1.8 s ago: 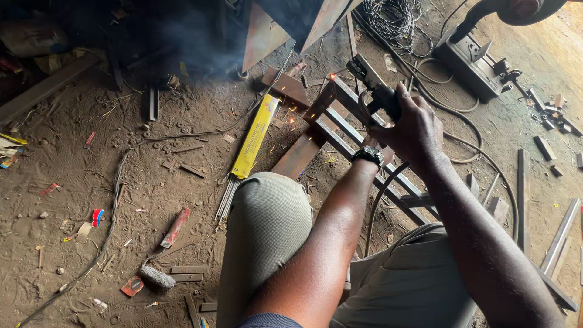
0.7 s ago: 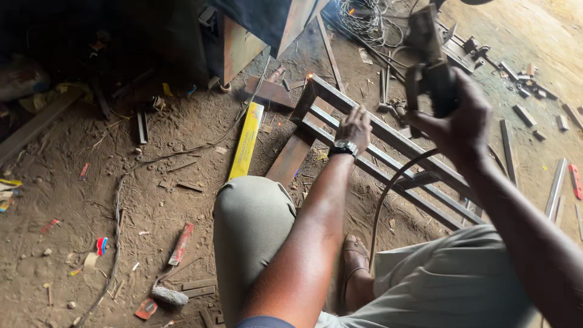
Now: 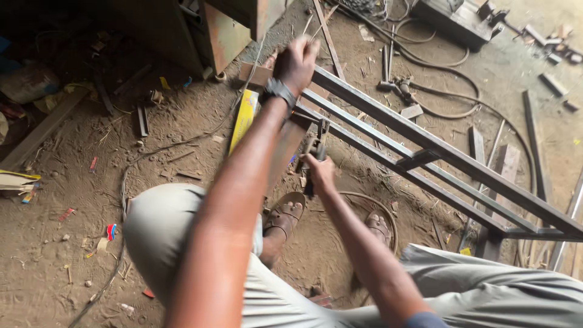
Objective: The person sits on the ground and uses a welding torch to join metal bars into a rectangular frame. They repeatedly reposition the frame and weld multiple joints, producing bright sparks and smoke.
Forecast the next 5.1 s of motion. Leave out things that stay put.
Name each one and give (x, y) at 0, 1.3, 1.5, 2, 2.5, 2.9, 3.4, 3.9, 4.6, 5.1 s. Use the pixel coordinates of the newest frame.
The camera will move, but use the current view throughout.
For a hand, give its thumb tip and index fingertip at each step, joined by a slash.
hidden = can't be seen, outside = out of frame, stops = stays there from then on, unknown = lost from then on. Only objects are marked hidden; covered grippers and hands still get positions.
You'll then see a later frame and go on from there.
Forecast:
welding electrode holder with cable: (315, 155) (301, 154) (300, 155) (302, 154) (303, 154) (302, 153) (302, 152) (307, 152) stops
rectangular steel tube frame: (424, 164) (412, 156) stops
thin welding rods: (315, 25) (310, 73) (311, 73) (313, 74) (311, 74) (309, 74) stops
left hand: (320, 34)/(318, 45) (305, 79)/(296, 81) (302, 80)/(294, 81) (303, 87)/(293, 86) (301, 82)/(292, 83) (299, 84)/(289, 85) (300, 81)/(291, 83) (299, 82)/(289, 86) (297, 78)/(289, 81) (295, 79)/(287, 84)
right hand: (300, 153)/(306, 154) (285, 158)/(303, 157) (284, 159)/(304, 157) (284, 159)/(304, 157) (285, 157)/(303, 156) (285, 157)/(307, 153) (286, 156)/(306, 153) (292, 155)/(306, 152) stops

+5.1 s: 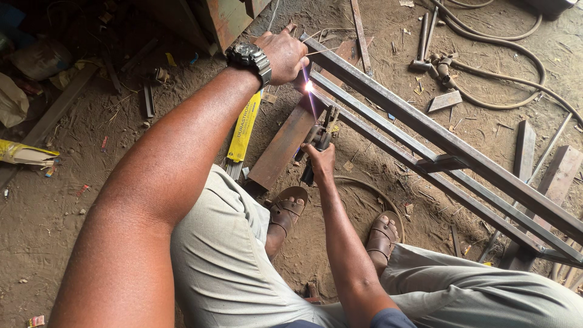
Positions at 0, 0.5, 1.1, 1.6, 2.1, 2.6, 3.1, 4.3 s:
welding electrode holder with cable: (321, 140) (322, 139) (323, 138) (322, 141) (317, 146) outside outside hidden
rectangular steel tube frame: (437, 162) (437, 163) (437, 164) (436, 164) (439, 163) (441, 159) (427, 146) (447, 157)
thin welding rods: (319, 51) (319, 51) (319, 52) (319, 45) (357, 11) hidden hidden (518, 15)
left hand: (305, 61)/(296, 66) (305, 63)/(296, 67) (307, 62)/(298, 64) (307, 56)/(296, 59) (350, 22)/(334, 31) (404, 6)/(389, 10) (423, 21)/(409, 23) (498, 33)/(469, 45)
right hand: (304, 147)/(318, 144) (307, 146)/(315, 145) (309, 142)/(311, 145) (306, 146)/(313, 147) (299, 167)/(307, 155) outside outside outside

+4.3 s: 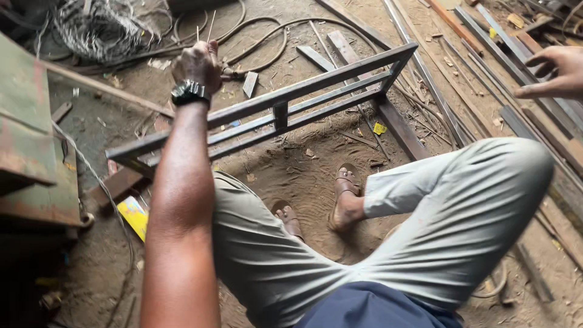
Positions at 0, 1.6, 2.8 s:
rectangular steel tube frame: (280, 114) (395, 92) outside
left hand: (210, 42)/(209, 60) (294, 88)/(285, 73) outside
right hand: (507, 98)/(525, 63) (422, 93)/(426, 92) unknown

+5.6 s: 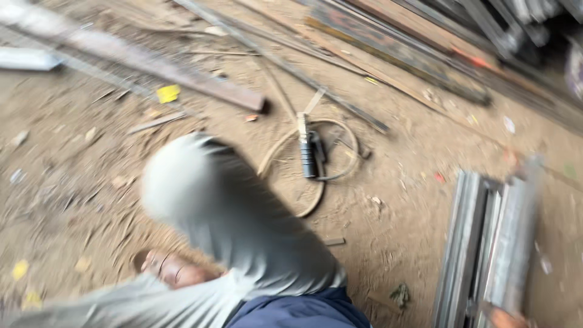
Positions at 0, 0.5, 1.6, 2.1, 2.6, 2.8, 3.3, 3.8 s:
rectangular steel tube frame: (510, 251) (445, 163) (78, 200) (80, 208) (64, 190) (64, 192) (60, 193) (65, 186)
thin welding rods: hidden hidden outside outside (32, 293) hidden hidden hidden
left hand: (51, 116)/outside (15, 27)/outside outside outside (60, 257)/(25, 292) (73, 250)/(49, 269) (84, 241)/(53, 261) (89, 233)/(56, 254)
right hand: (480, 295)/(496, 290) (486, 178)/(471, 175) (92, 149)/(77, 149) (75, 170)/(80, 170) (19, 174)/(1, 164) (17, 188)/(12, 174) (25, 167)/outside (269, 92)/(269, 86)

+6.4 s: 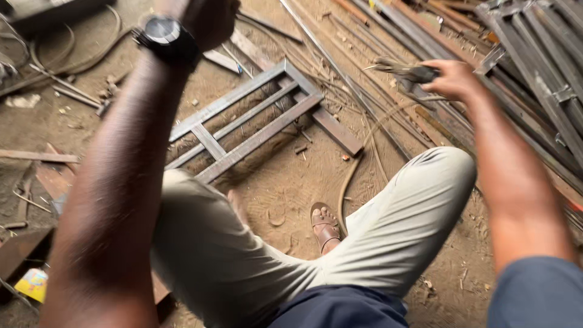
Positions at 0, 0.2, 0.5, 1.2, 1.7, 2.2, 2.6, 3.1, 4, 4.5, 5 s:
welding electrode holder with cable: (414, 76) (363, 83) (332, 73) (304, 78) (302, 79) (300, 76) (300, 72) (302, 77) stops
right hand: (421, 91)/(421, 65) (370, 91)/(369, 73) (332, 77)/(338, 63) (298, 92)/(315, 68) stops

